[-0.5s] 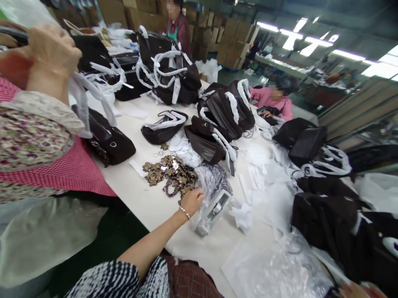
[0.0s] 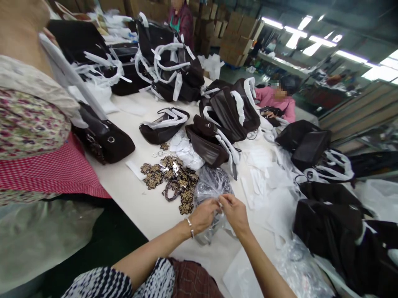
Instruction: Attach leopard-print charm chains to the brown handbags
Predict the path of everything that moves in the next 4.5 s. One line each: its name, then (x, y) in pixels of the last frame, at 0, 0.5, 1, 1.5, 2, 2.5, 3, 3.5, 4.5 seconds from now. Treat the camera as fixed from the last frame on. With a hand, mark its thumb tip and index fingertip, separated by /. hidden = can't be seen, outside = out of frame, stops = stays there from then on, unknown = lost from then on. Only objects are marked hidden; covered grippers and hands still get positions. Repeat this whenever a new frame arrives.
clear plastic bag of braided chains: (210, 199) (209, 180) (210, 192) (210, 198) (208, 199) (208, 185) stops
handful of braided chains: hidden hidden (211, 184) (202, 206) (179, 171) (174, 174) stops
right hand: (219, 196)/(218, 199) (209, 188)/(207, 195) (215, 186)/(215, 193) (220, 180)/(220, 187) (216, 186)/(215, 193) (213, 179)/(213, 177) (194, 163)/(195, 159) unknown

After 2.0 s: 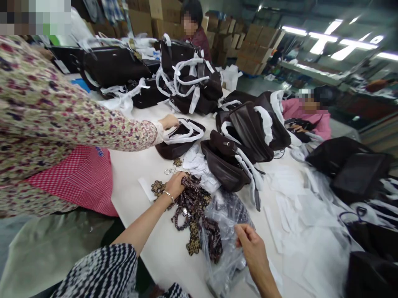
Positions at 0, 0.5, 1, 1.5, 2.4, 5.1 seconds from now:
clear plastic bag of braided chains: (225, 236) (226, 215) stops
left hand: (183, 185)/(188, 180) (195, 176)/(193, 161) (202, 179)/(199, 158) (196, 167)/(193, 154) outside/(215, 291) unknown
right hand: (237, 226)/(236, 234) (233, 215)/(233, 211) (209, 185)/(209, 180) unknown

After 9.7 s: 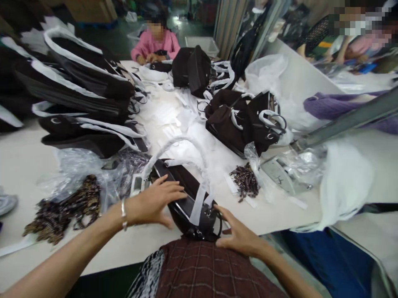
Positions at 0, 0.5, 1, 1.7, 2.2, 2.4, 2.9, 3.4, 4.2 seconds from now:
brown handbag with wrapped handles: (185, 199) (186, 176) (192, 177) (191, 181) stops
leopard-print charm chain: hidden hidden (250, 182) (266, 195) (240, 209) (240, 210) (240, 213) (231, 228) (235, 214)
left hand: (176, 220)/(188, 196) (204, 179)/(199, 176) (215, 188)/(213, 181) (235, 202)/(233, 198) (251, 210)/(244, 203) (253, 215)/(244, 207) (245, 223)/(239, 217) (237, 216)/(230, 214) (234, 208)/(230, 212)
right hand: (219, 238)/(215, 202) (221, 165)/(216, 162) (249, 178)/(250, 178) (267, 189)/(261, 183) (250, 225)/(245, 223) (248, 208)/(242, 205) (247, 202)/(246, 202) (240, 208)/(235, 195) (235, 204)/(233, 206)

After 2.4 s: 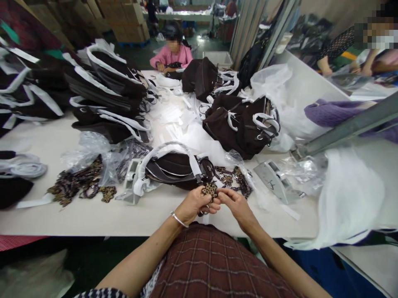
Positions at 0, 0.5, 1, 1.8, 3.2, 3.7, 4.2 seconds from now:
leopard-print charm chain: (210, 195) (206, 195) (194, 206) (203, 196) (207, 203) (210, 199) (210, 184)
left hand: (216, 196)/(214, 193) (205, 201)/(206, 199) (200, 195)/(199, 196) (202, 189)/(199, 195) (197, 193)/(196, 195) (197, 186)/(196, 188) (197, 178)/(195, 176)
right hand: (218, 194)/(216, 194) (214, 185)/(216, 188) (207, 191)/(207, 180) (203, 187)/(204, 190) (200, 192)/(200, 195) (206, 186)/(205, 192) (206, 174)/(206, 180)

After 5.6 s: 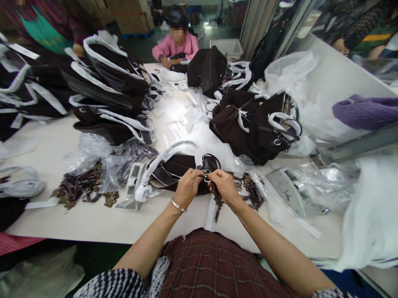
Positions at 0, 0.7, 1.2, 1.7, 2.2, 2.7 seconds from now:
leopard-print charm chain: (213, 187) (215, 184) (206, 202) (205, 196) stops
left hand: (200, 177)/(205, 177) (200, 180)/(200, 176) (204, 189)/(202, 194) (207, 198)/(206, 196) (204, 208)/(204, 207) (240, 219)/(242, 223)
right hand: (209, 173)/(210, 179) (209, 176)/(211, 180) (211, 196)/(209, 194) (216, 208)/(212, 204) (261, 204)/(264, 208) (265, 203)/(264, 206)

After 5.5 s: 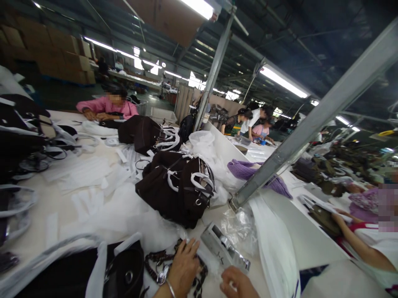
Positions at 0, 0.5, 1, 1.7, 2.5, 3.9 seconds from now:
left hand: (201, 266)/(200, 266) outside outside outside outside outside
right hand: (220, 283)/(226, 289) outside outside outside outside outside

